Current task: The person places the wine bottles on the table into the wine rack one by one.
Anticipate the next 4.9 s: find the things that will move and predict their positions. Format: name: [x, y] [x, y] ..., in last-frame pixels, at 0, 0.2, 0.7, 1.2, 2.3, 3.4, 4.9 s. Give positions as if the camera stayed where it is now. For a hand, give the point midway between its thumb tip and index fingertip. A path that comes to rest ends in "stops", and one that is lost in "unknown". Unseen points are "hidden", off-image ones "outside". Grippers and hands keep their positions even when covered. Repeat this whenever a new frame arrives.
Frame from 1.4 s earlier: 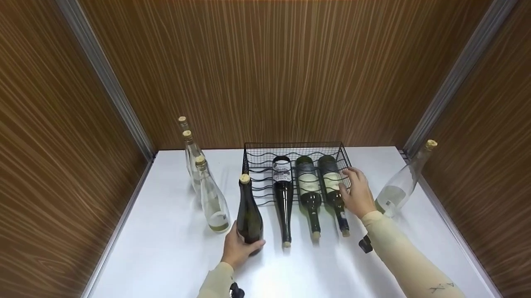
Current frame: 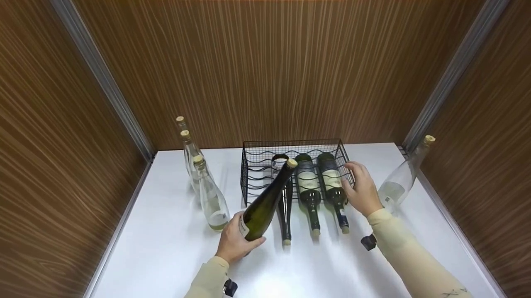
slender dark green wine bottle: [262, 210] [266, 211] [273, 216] [274, 218] [280, 232] [284, 230] [281, 218]
left hand: [260, 222] [261, 223] [264, 226] [267, 227] [275, 238] [275, 234] [263, 179]
right hand: [348, 169] [348, 167] [337, 171] [303, 200] [293, 225] [299, 225] [299, 225]

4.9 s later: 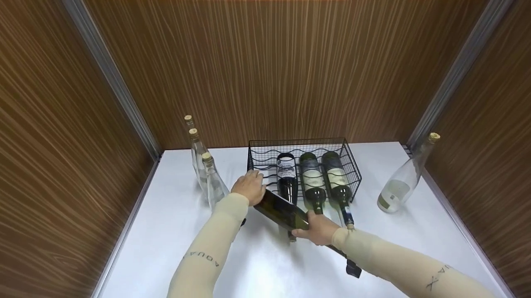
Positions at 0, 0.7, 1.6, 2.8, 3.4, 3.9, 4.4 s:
slender dark green wine bottle: [287, 215] [285, 217] [275, 201] [266, 192] [266, 187] stops
left hand: [269, 176] [253, 170] [253, 168] [256, 166] stops
right hand: [304, 222] [297, 228] [277, 209] [265, 198] [267, 194] [266, 202] [266, 211]

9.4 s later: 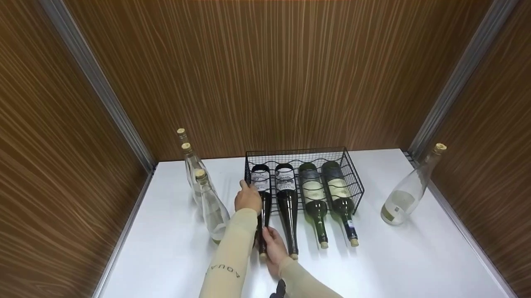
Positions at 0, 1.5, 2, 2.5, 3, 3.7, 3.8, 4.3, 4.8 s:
clear wine bottle with white and gold label: [212, 212] [212, 212] [212, 212] [212, 212] [214, 212] [216, 214] [218, 215] [224, 214] [233, 212]
left hand: [257, 187] [268, 217] [243, 240] [220, 235] [221, 215] [227, 215] [229, 216] [236, 219] [242, 221]
right hand: [268, 224] [312, 211] [353, 199] [369, 198] [370, 204] [367, 207] stops

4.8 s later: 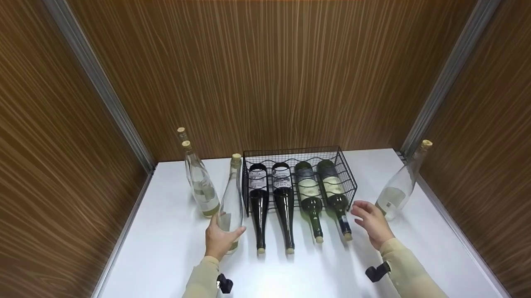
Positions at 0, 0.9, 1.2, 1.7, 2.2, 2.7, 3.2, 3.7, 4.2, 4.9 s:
clear wine bottle with white and gold label: [231, 209] [234, 204] [240, 201] [251, 207] [263, 219] [270, 224] [273, 227] [275, 227] [284, 210] [314, 178]
left hand: [239, 217] [240, 212] [242, 212] [246, 214] [254, 220] [261, 221] [266, 221] [270, 222] [267, 202] [271, 186]
right hand: [358, 202] [360, 197] [360, 195] [361, 189] [354, 183] [313, 202] [296, 221] [297, 228] [308, 217] [328, 195]

